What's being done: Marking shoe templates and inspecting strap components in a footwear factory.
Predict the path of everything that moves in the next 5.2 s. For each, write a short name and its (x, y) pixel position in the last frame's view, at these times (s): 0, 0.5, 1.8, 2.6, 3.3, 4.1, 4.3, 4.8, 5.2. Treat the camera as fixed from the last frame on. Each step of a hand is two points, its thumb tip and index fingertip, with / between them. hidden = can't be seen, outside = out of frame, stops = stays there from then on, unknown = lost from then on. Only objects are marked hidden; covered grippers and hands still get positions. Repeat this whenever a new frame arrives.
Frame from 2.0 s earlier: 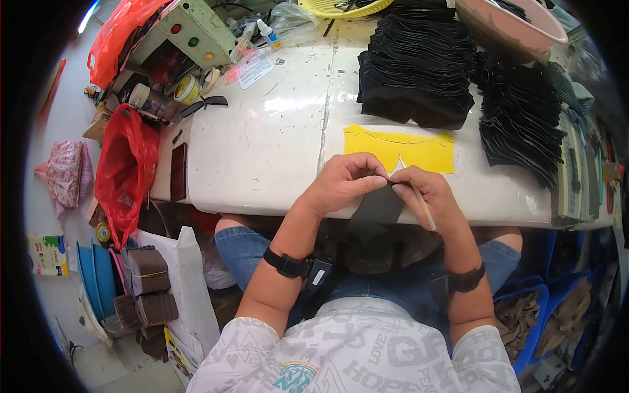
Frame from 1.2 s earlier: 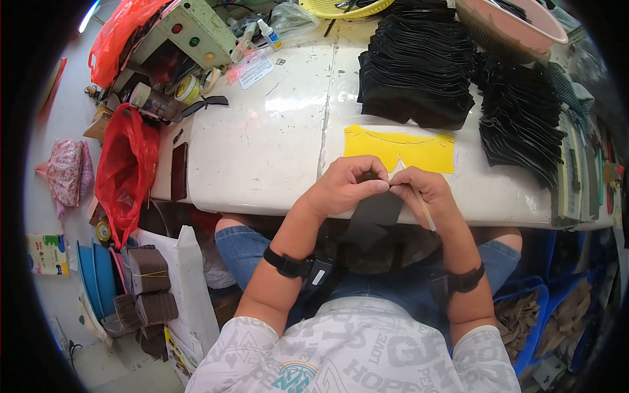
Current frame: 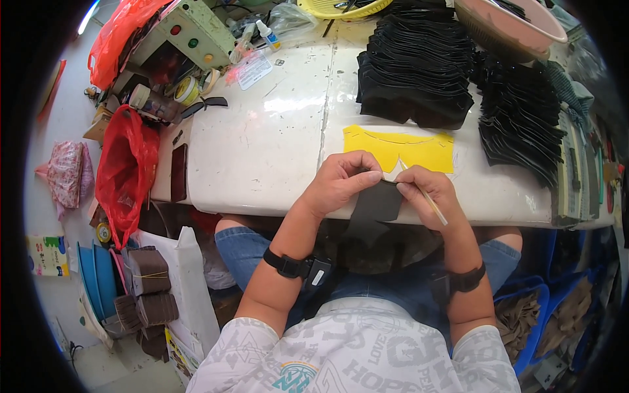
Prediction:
left hand: (377, 177)/(378, 177) (372, 172)/(369, 171) (365, 162)/(366, 171) (375, 176)/(368, 171) (382, 181)/(377, 175) (383, 184)/(380, 179) (383, 186)/(381, 181) (382, 185)/(382, 181) (381, 181)/(381, 178)

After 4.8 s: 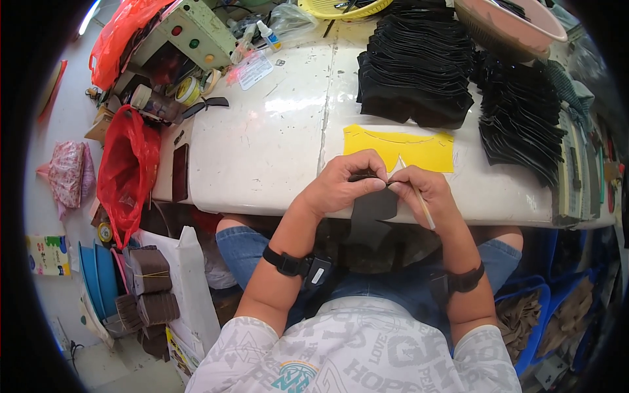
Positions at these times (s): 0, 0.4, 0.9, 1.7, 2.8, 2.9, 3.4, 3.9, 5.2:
black patent leather shoe piece: (372, 215) (373, 214) (377, 210) (381, 212) (381, 212) (381, 212) (387, 204) (358, 249) (315, 182)
thin marking pen: (422, 201) (423, 197) (432, 191) (431, 192) (431, 192) (431, 192) (442, 184) (431, 227) (463, 182)
left hand: (382, 184)/(382, 181) (381, 181)/(381, 177) (371, 164)/(371, 166) (370, 167)/(365, 169) (374, 169)/(378, 176) (374, 170)/(381, 174) (377, 177)/(388, 168) (364, 226)/(378, 216) (273, 170)/(277, 162)

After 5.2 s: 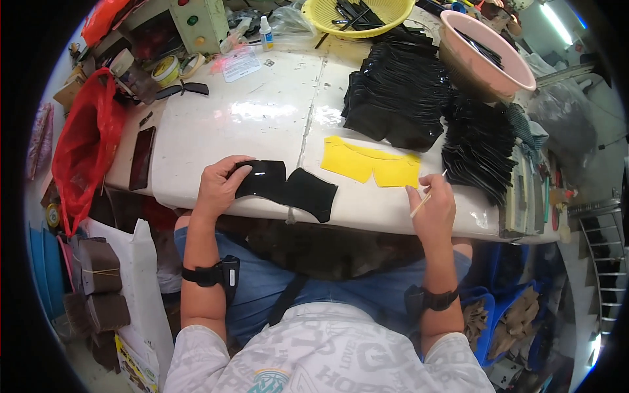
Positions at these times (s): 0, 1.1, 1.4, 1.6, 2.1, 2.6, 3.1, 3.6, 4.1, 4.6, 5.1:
black patent leather shoe piece: (287, 186) (286, 183) (296, 184) (319, 178) (320, 201) (341, 186) (347, 177) (342, 179) (346, 180) (355, 173) (367, 163)
yellow shoe template: (371, 163) (367, 166) (395, 175) (420, 183) (427, 191) (428, 190) (452, 192) (416, 195) (411, 198) (412, 209) (365, 182)
thin marking pen: (426, 197) (435, 192) (464, 201) (477, 218) (480, 224) (482, 224) (504, 240) (481, 221) (472, 221) (482, 222) (431, 186)
left hand: (247, 168)/(251, 161) (237, 165)/(246, 155) (248, 167)/(256, 153) (272, 161)/(278, 153) (284, 238)/(290, 230) (359, 212)/(373, 217) (318, 181)/(317, 168) (305, 165)/(302, 150) (306, 161)/(307, 155) (312, 160)/(314, 150) (306, 174)/(310, 160)
right hand: (410, 191)/(422, 185) (420, 179)/(434, 183) (447, 190)/(458, 198) (468, 200)/(476, 210) (470, 208)/(479, 218) (474, 208)/(481, 218) (500, 214)/(505, 229) (469, 204)/(479, 213) (462, 202)/(469, 207) (467, 208)/(477, 212) (419, 173)/(426, 176)

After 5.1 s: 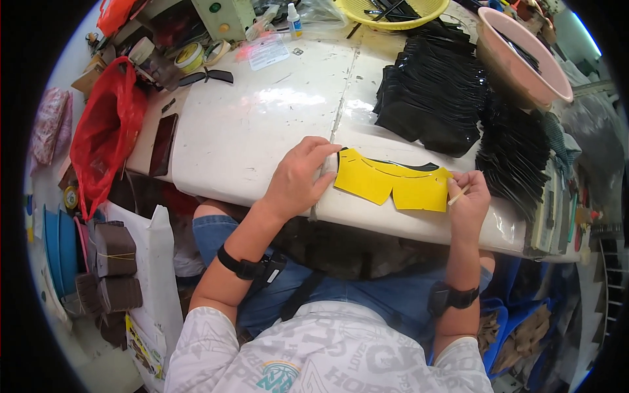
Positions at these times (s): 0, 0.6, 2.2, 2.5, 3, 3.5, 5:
yellow shoe template: (393, 183) (388, 180) (387, 174) (386, 175) (386, 175) (378, 172) (378, 172)
thin marking pen: (461, 194) (455, 191) (458, 189) (457, 188) (458, 189) (458, 190) (396, 162)
left hand: (331, 171)/(336, 157) (336, 195)/(337, 174) (351, 214)/(367, 199) (362, 227)/(381, 202) (365, 230)/(381, 203) (364, 230)/(383, 202) (379, 224)/(385, 201)
right hand: (450, 178)/(457, 182) (444, 178)/(448, 183) (445, 182)/(451, 183) (444, 181)/(451, 182) (445, 180)/(453, 184) (445, 180)/(453, 184) (377, 160)/(381, 163)

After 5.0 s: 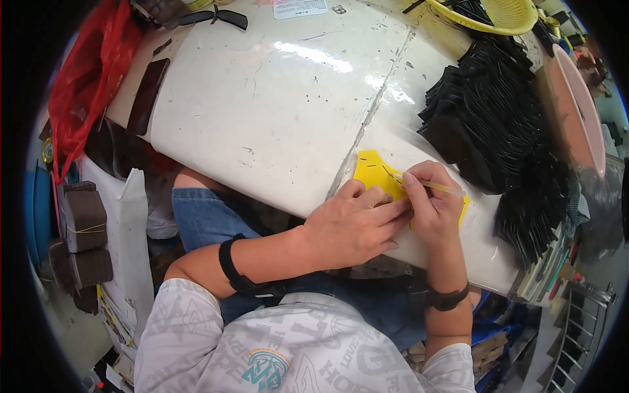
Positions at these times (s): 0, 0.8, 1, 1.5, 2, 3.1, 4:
thin marking pen: (429, 185) (433, 191) (434, 192) (452, 202) (471, 213) (484, 210) (482, 221)
right hand: (408, 176)/(410, 180) (418, 183)/(420, 187) (418, 183)/(419, 188) (437, 194)/(439, 200) (454, 200)/(453, 206) (470, 197)/(466, 205) (470, 206)/(465, 211)

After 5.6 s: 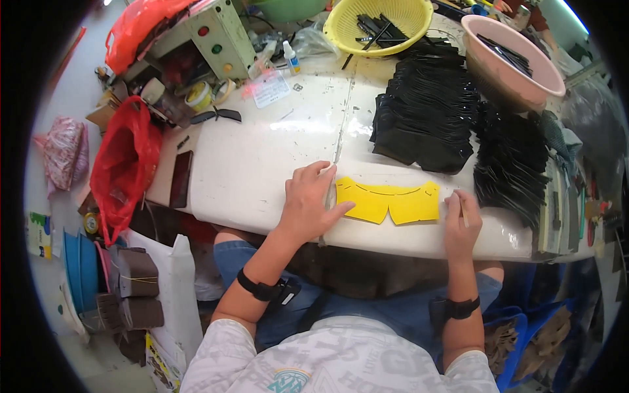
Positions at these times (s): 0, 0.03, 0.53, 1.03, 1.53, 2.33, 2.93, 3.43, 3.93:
black patent leather shoe piece: hidden hidden (383, 208) (383, 208) (380, 205) (418, 156) (419, 150) stops
yellow shoe template: (388, 200) (388, 200) (382, 200) (292, 166) (298, 166) (297, 166) (296, 167) (304, 166) (297, 169)
thin marking pen: (460, 206) (460, 208) (461, 211) (455, 207) (456, 207) (467, 174) (467, 172) (448, 198) (437, 216)
left hand: (343, 205)/(338, 171) (343, 205)/(338, 171) (326, 191)/(323, 180) (247, 156)/(249, 152) (253, 163)/(253, 152) (252, 163)/(251, 153) (253, 163)/(252, 153) (256, 162)/(256, 155) (251, 165)/(252, 163)
right hand: (458, 199)/(456, 196) (457, 198)/(455, 195) (455, 192)/(450, 192) (442, 195)/(449, 200) (438, 204)/(452, 203) (452, 167)/(463, 172) (450, 165)/(463, 169) (432, 197)/(441, 199) (425, 205)/(429, 200)

